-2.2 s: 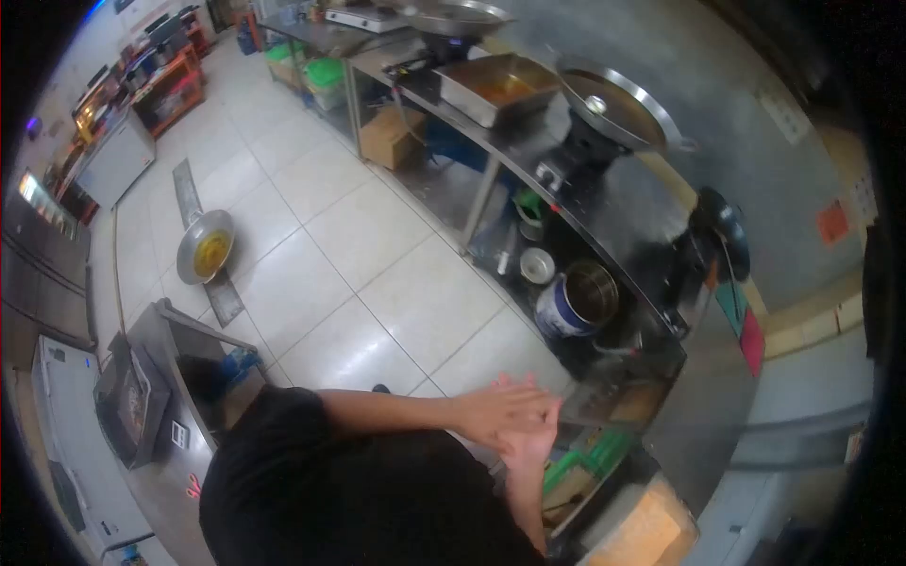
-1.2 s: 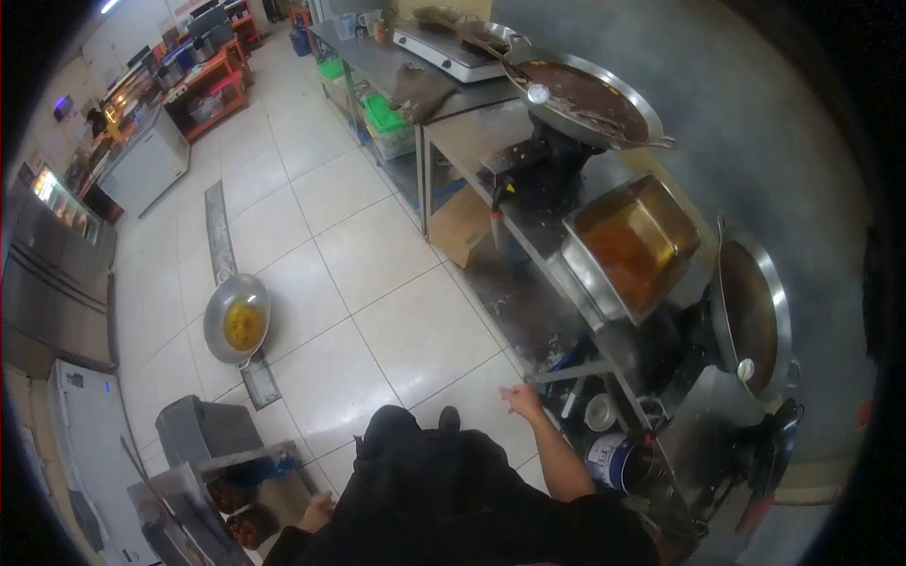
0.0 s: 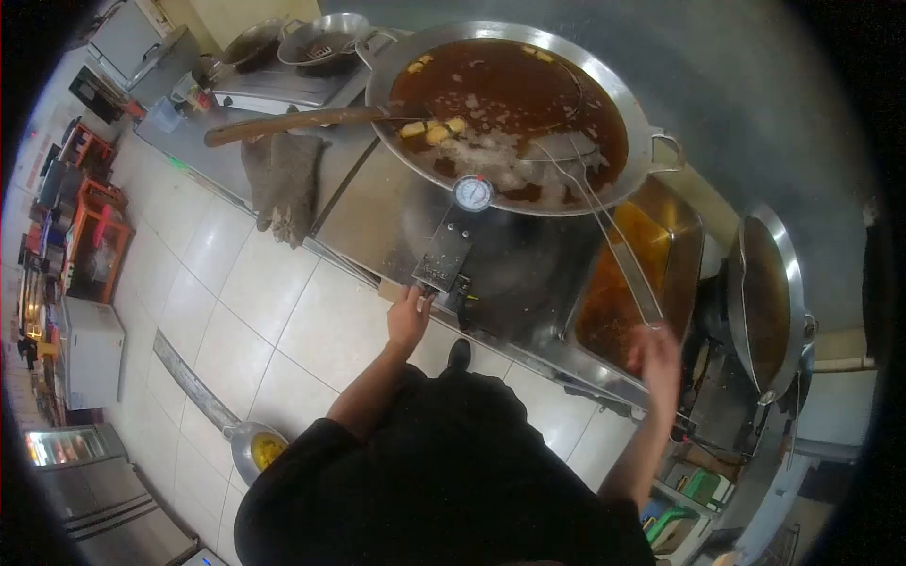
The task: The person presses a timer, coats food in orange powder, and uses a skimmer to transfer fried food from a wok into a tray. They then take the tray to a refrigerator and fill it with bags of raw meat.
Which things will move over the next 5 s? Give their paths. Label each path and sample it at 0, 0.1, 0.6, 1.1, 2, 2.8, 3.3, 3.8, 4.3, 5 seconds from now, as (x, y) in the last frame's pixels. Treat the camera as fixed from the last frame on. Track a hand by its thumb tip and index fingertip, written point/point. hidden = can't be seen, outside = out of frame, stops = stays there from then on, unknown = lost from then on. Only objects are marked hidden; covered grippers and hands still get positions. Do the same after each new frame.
large wire skimmer with wooden handle: (385, 112) (385, 112) (359, 96) (363, 75) outside (271, 7) (259, 5) (257, 7) (239, 14) (255, 21)
small metal mesh strainer: (595, 205) (595, 205) (593, 183) (604, 164) (634, 117) (528, 99) (578, 66) (501, 96) (483, 113) (562, 156)
bunch of golden fried food pieces: (435, 130) (435, 130) (435, 130) (435, 130) (435, 130) (435, 130) (435, 130) (435, 130) (435, 130) (455, 125)
left hand: (434, 297)/(417, 290) (417, 284)/(401, 276) (205, 75)/(231, 83) (186, 51)/(219, 54) unknown
right hand: (640, 331)/(635, 332) (680, 281)/(671, 291) (620, 229)/(625, 218) (636, 206)/(645, 185) (686, 147)/(689, 149) (553, 111)/(554, 129) (585, 90)/(597, 94) (496, 103)/(495, 124) (481, 123)/(475, 143) (574, 179)/(576, 204)

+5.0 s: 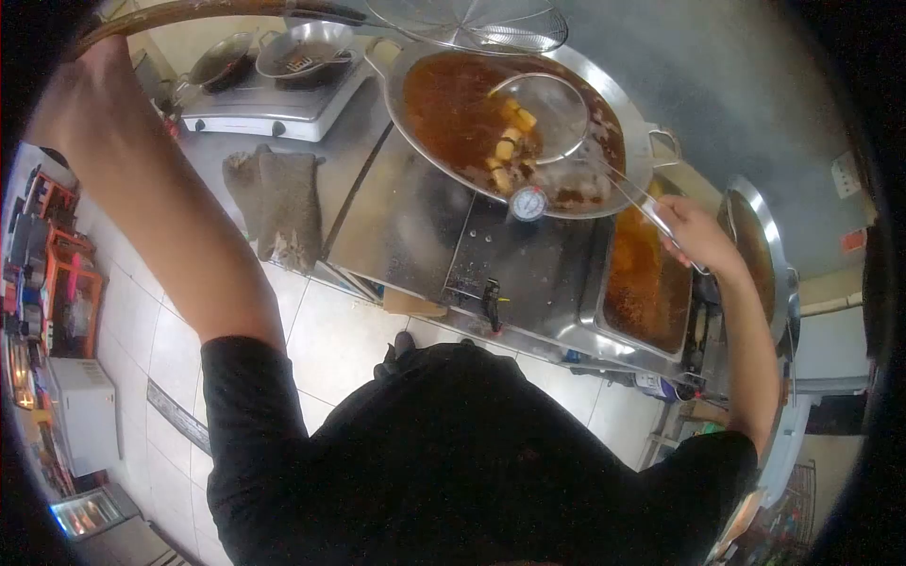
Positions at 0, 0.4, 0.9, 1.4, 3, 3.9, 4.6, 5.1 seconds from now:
large wire skimmer with wooden handle: (314, 10) (312, 18) (329, 19) (388, 16) (413, 72) (44, 195) (251, 81) (344, 36)
small metal mesh strainer: (592, 160) (567, 161) (627, 165) (653, 200) (660, 121) (513, 173) (488, 132) (553, 140)
bunch of golden fried food pieces: (511, 139) (486, 135) (546, 120) (593, 170) (518, 81) (169, 132) (407, 54) (473, 36)
right hand: (658, 201)/(655, 220) (649, 199)/(647, 217) (693, 218)/(686, 235) (729, 220)/(726, 236) (707, 175)/(704, 151) (547, 206)/(529, 189) (545, 169)/(530, 163) (608, 193)/(596, 174)

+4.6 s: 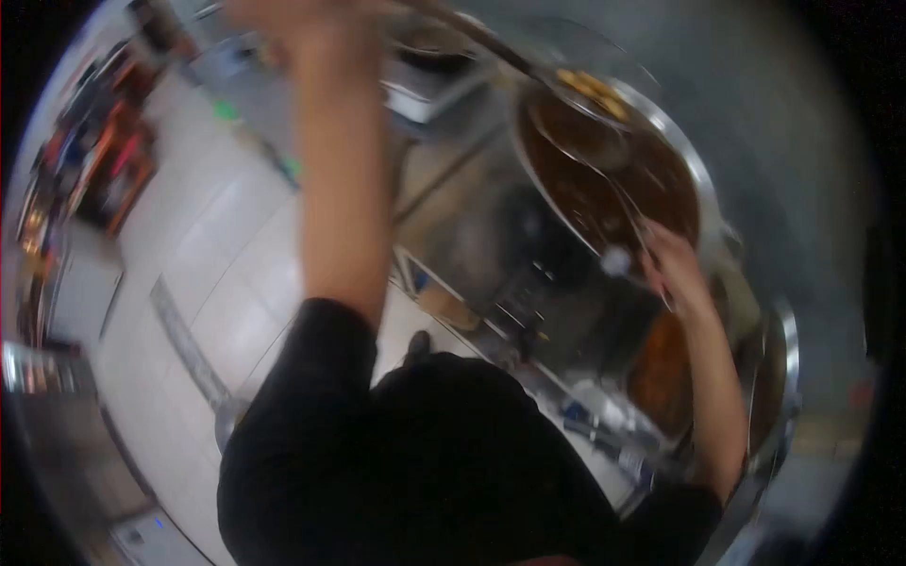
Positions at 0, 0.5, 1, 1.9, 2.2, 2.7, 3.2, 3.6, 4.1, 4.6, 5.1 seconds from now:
large wire skimmer with wooden handle: (498, 50) (556, 54) (587, 59) (646, 90) (645, 91) (589, 65) (566, 52) (618, 80) (667, 120) (664, 128) (665, 138)
small metal mesh strainer: (614, 181) (633, 204) (662, 213) (685, 232) (685, 235) (709, 219) (692, 247) (690, 241) (685, 256) (673, 449) (673, 441)
bunch of golden fried food pieces: (592, 93) (648, 107) (669, 115) (711, 150) (709, 149) (672, 123) (656, 108) (691, 136) (714, 172) (711, 173) (709, 181)
right hand: (650, 229)/(636, 220) (686, 268)/(679, 249) (717, 289)/(714, 270) (735, 315)/(734, 298) (735, 318)/(733, 300) (773, 305)/(770, 287) (752, 320)/(748, 304) (746, 319)/(744, 304) (745, 342)/(739, 328) (679, 497)/(679, 496) (678, 504)/(688, 488)

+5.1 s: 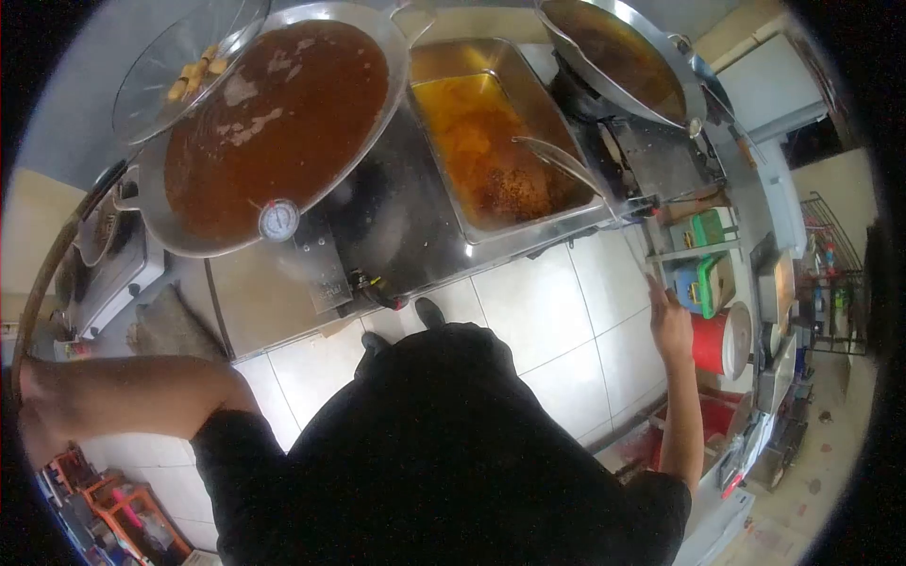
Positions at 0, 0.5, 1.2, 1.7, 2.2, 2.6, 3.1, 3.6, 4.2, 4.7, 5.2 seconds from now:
large wire skimmer with wooden handle: (96, 192) (85, 221) (46, 307) (46, 291) (75, 290) (521, 512) (646, 340) (562, 293) (529, 267) (473, 245) (473, 245)
small metal mesh strainer: (606, 198) (549, 137) (536, 130) (536, 130) (536, 130) (536, 130) (536, 130) (536, 130) hidden hidden hidden
bunch of golden fried food pieces: (197, 75) (198, 86) (170, 106) (169, 106) (206, 100) (298, 22) (583, 119) (543, 172) (544, 152) (514, 146) (514, 146)
right hand: (659, 294)/(653, 269) (604, 217)/(602, 196) (276, 286)/(248, 263) (228, 309)/(198, 292) (400, 379)/(411, 375) (640, 295)/(638, 288) (659, 311)/(654, 320) (632, 329)/(629, 336) (611, 334)/(610, 341) (598, 345)/(597, 350) (608, 454)/(606, 456)

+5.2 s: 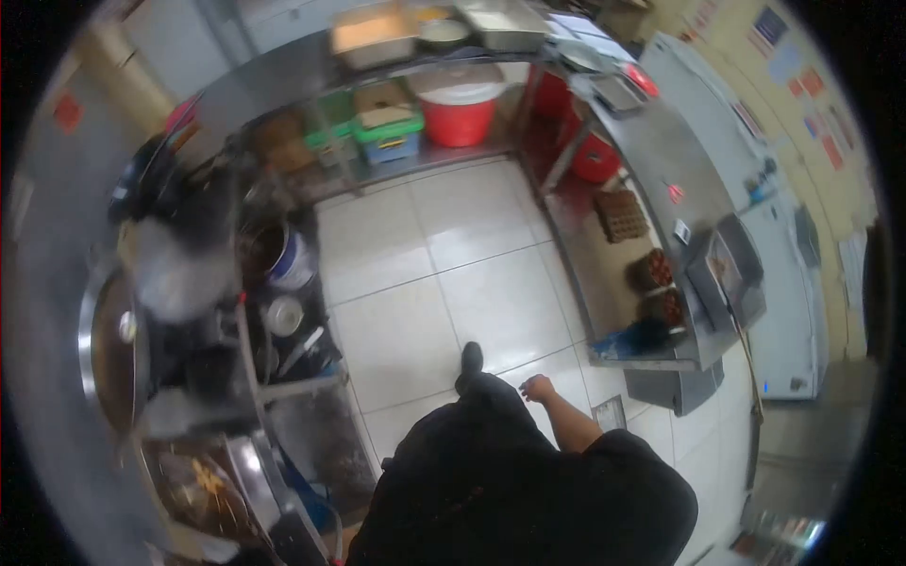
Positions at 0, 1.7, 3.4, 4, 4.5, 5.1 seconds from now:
clear plastic glove: hidden (578, 90) (573, 65) (583, 54) outside (522, 7)
clear plastic glove: hidden hidden hidden hidden outside (505, 18)
left hand: (389, 455)/(386, 456) outside outside (588, 30)/(591, 32) (524, 28)/(525, 35) (492, 29)/(491, 35)
right hand: (518, 388)/(521, 386) (578, 111)/(577, 116) (575, 48)/(575, 56) (587, 45)/(589, 52) outside outside

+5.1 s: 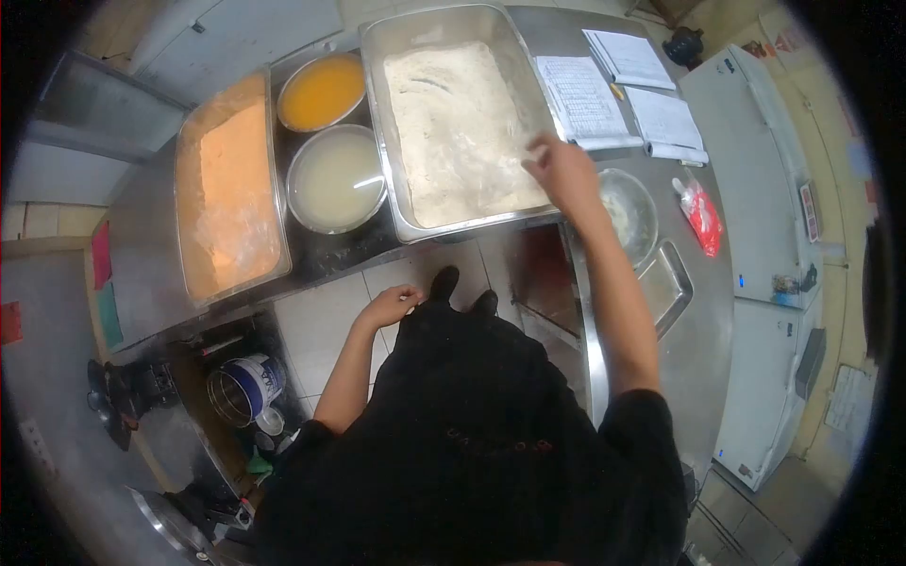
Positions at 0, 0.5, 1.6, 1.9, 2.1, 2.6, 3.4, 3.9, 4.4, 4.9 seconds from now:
clear plastic glove: (521, 158) (540, 353) (192, 247) (203, 249) (197, 241) (189, 242) (169, 243) (190, 228) hidden hidden
left hand: (420, 291)/(421, 290) (405, 314)/(404, 319) (134, 258)/(145, 255) (132, 272)/(129, 249) (125, 271)/(120, 243) (118, 280)/(115, 249) (114, 287)/(101, 273) (139, 292)/(134, 278) (137, 297)/(133, 285) (148, 299)/(140, 287)
right hand: (522, 155)/(541, 155) (536, 370)/(539, 353) (149, 274)/(157, 265) (148, 262)/(157, 261) (140, 258)/(145, 257) (122, 264)/(125, 260) (133, 294)/(125, 286) (152, 251)/(153, 252) (150, 244)/(152, 229) (165, 243)/(163, 228)

